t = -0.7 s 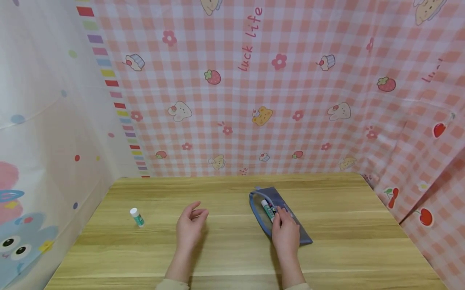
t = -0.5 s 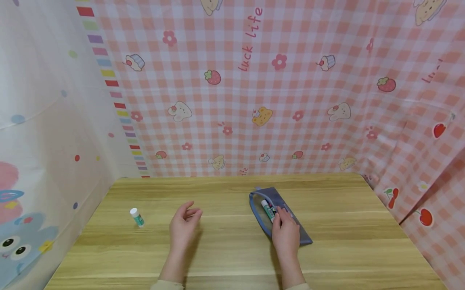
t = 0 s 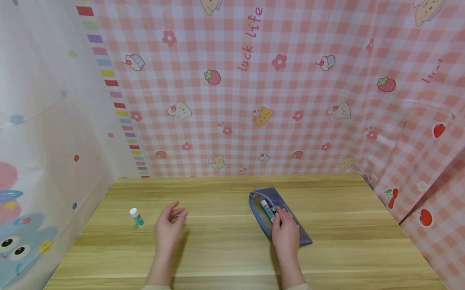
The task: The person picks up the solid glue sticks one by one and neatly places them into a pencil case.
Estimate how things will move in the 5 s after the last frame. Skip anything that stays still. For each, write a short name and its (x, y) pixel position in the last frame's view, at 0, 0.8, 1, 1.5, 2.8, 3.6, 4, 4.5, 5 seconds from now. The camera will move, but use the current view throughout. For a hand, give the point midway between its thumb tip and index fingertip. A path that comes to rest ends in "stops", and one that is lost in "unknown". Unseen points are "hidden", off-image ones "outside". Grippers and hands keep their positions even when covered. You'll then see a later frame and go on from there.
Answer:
white and green glue stick: (137, 217) (137, 217) (137, 217) (137, 217) (137, 217) (137, 217) (138, 218) (143, 219) (151, 217)
left hand: (184, 204) (161, 204) (152, 204) (134, 207) (137, 206) (141, 210) (142, 211) (146, 211) (153, 207)

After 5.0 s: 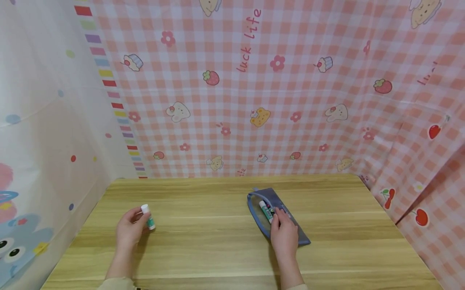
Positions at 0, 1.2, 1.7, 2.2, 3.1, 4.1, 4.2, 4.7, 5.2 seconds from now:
white and green glue stick: (149, 217) (190, 211) (207, 209) (226, 211) (252, 214) (263, 215) stops
left hand: (151, 208) (189, 201) (205, 199) (224, 201) (248, 204) (254, 207) (254, 207) (251, 207) (244, 208)
right hand: (273, 208) (273, 209) (272, 209) (273, 209) (272, 209) (272, 209) (272, 209) (271, 210) (265, 214)

